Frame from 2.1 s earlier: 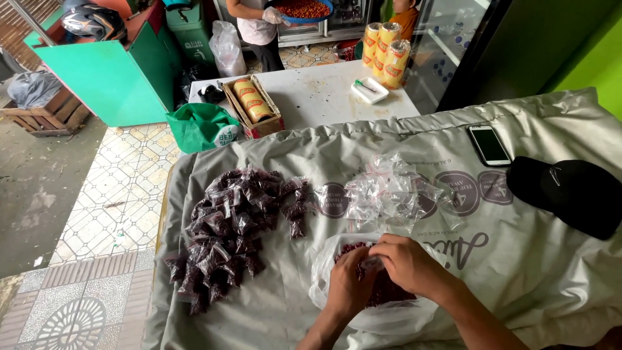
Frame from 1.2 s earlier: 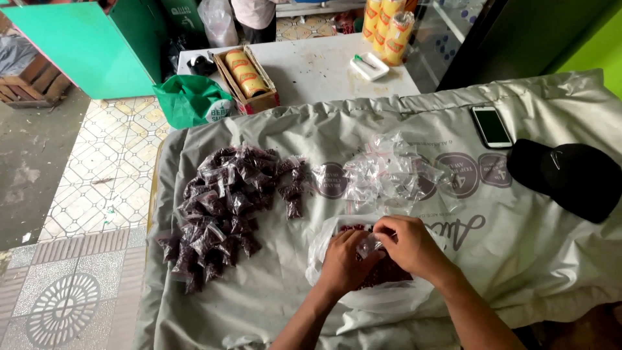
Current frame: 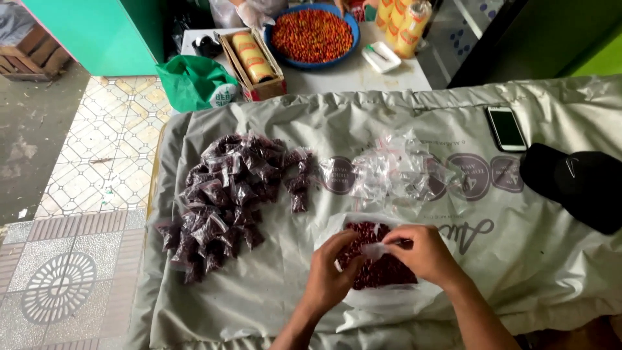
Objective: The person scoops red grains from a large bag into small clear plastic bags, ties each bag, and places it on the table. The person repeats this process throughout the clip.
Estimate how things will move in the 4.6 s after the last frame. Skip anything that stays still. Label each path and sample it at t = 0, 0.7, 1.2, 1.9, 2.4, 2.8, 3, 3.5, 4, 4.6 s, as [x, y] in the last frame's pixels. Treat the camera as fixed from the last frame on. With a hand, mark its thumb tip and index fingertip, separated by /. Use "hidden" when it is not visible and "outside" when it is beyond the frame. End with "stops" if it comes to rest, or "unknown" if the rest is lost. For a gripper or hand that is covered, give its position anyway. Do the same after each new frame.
small clear bag of red beans: [374, 251] [409, 160] hidden hidden hidden hidden hidden hidden hidden hidden
small clear bag of red beans: [299, 201] [299, 201] [289, 202] [357, 265] [364, 258] [366, 263] [365, 264] [374, 262] [397, 263] [390, 263]
left hand: [362, 258]/[358, 234] [284, 244]/[289, 244] [294, 209]/[288, 208] [374, 260]/[364, 266] [360, 253]/[355, 267] [368, 254]/[365, 267] [368, 257]/[368, 265] [376, 263]/[366, 275] [392, 271]/[389, 281] [380, 265]/[376, 278]
right hand: [383, 249]/[381, 242] [396, 158]/[417, 125] [393, 265]/[388, 261] [357, 256]/[351, 253] [358, 269]/[365, 239] [360, 270]/[360, 265] [361, 268]/[360, 268] [376, 269]/[369, 269] [390, 276]/[387, 276] [390, 269]/[384, 270]

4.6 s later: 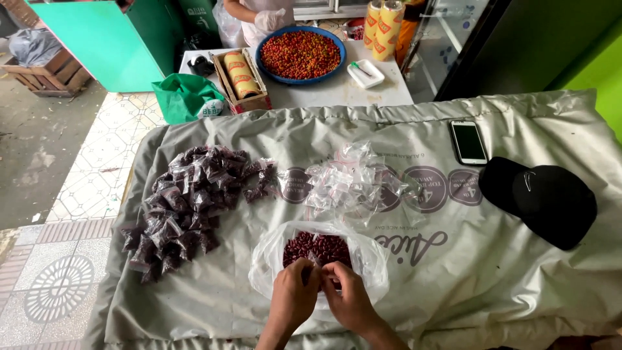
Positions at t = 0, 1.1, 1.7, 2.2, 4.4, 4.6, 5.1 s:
small clear bag of red beans: [318, 269] [316, 265] [328, 251] [322, 250] [363, 187] [320, 266] [313, 264]
left hand: [314, 271]/[310, 283] [302, 261]/[305, 271] [278, 270]/[282, 273] [274, 269]/[277, 272] unknown
right hand: [320, 275]/[317, 276] [304, 283]/[311, 268] [338, 266]/[344, 251] [326, 266]/[337, 244] [362, 195]/[361, 185] [333, 266]/[312, 246] [319, 260]/[320, 262]

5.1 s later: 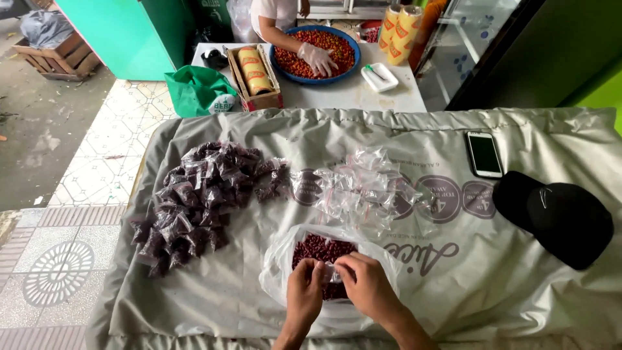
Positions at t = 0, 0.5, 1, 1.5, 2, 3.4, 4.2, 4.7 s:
small clear bag of red beans: [330, 274] [342, 270] [337, 267] [367, 204] hidden hidden hidden hidden
small clear bag of red beans: hidden hidden hidden hidden [217, 166] [327, 285] [321, 277] [328, 277]
left hand: [320, 263]/[323, 274] [306, 272]/[306, 276] [306, 272]/[306, 276] [271, 260]/[272, 260] [229, 168]/[219, 166] [322, 285]/[321, 291] [326, 274]/[313, 284] [325, 273]/[322, 283]
right hand: [335, 270]/[336, 272] [343, 264]/[345, 264] [340, 270]/[337, 266] [356, 215]/[354, 208] [380, 224]/[385, 207] [326, 290]/[325, 284] [326, 279]/[324, 280] [319, 287]/[319, 263]

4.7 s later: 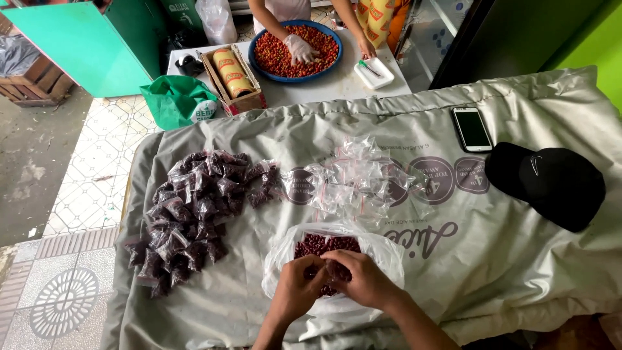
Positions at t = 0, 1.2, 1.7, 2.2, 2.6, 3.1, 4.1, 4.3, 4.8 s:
small clear bag of red beans: [330, 272] [347, 256] [339, 259] [327, 251] [362, 181] hidden hidden hidden hidden
small clear bag of red beans: hidden hidden hidden hidden hidden [212, 184] [226, 251] [225, 263] [312, 264]
left hand: [327, 269]/[325, 279] [318, 266]/[316, 274] [322, 267]/[319, 275] [303, 258]/[304, 271] [214, 208]/[210, 210] [231, 197]/[222, 187] [233, 258]/[224, 247] [233, 269]/[223, 258] [322, 280]/[317, 274]
right hand: [323, 283]/[319, 259] [359, 254]/[354, 250] [336, 273]/[349, 257] [320, 254]/[345, 267] [330, 205]/[347, 169] [359, 207]/[360, 193] [337, 268]/[337, 275] [330, 254]/[333, 260] [323, 265]/[296, 255]

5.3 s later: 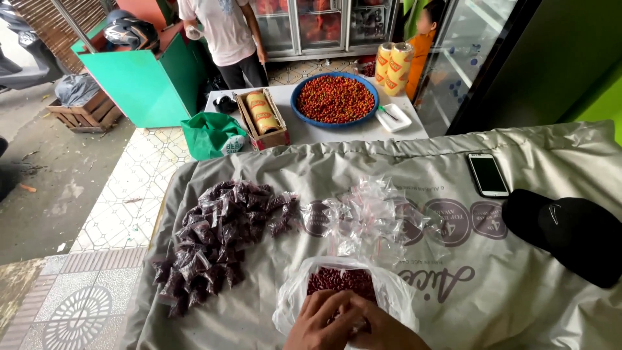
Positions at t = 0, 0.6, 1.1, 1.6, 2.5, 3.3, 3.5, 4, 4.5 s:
left hand: [356, 319]/[359, 309] [344, 305]/[337, 316] [346, 304]/[338, 316] [335, 296]/[318, 318] [333, 303]/[328, 319] [331, 303]/[322, 315] [334, 299]/[328, 318] [330, 299]/[324, 314] [325, 299]/[315, 322]
right hand: [350, 333]/[337, 296] [344, 300]/[340, 318] [338, 301]/[338, 319] [331, 297]/[345, 315] [336, 304]/[340, 308] [330, 314]/[325, 310] [330, 311]/[327, 313] [338, 312]/[344, 319] [345, 320]/[336, 297]

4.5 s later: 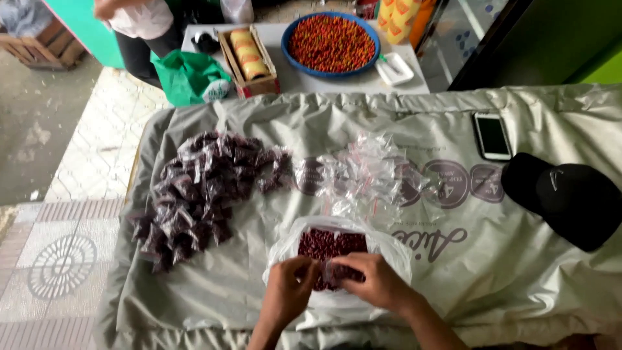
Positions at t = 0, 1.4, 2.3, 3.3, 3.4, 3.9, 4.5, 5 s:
small clear bag of red beans: [330, 272] [365, 242] hidden hidden hidden hidden hidden hidden
small clear bag of red beans: [268, 182] [268, 182] [267, 182] [324, 265] [320, 265] [329, 267] [333, 266] [326, 256]
left hand: [319, 262]/[309, 284] [314, 263]/[313, 271] [275, 195]/[267, 176] [337, 264]/[327, 252] [335, 266]/[326, 255] [338, 265]/[337, 258] [337, 267]/[336, 255] [332, 260]/[326, 245]
right hand: [338, 282]/[330, 259] [353, 240]/[378, 249] [346, 237]/[349, 220] [329, 255]/[344, 268] [328, 255]/[347, 270] [339, 264]/[348, 275] [347, 267]/[347, 258] [335, 261]/[329, 241]

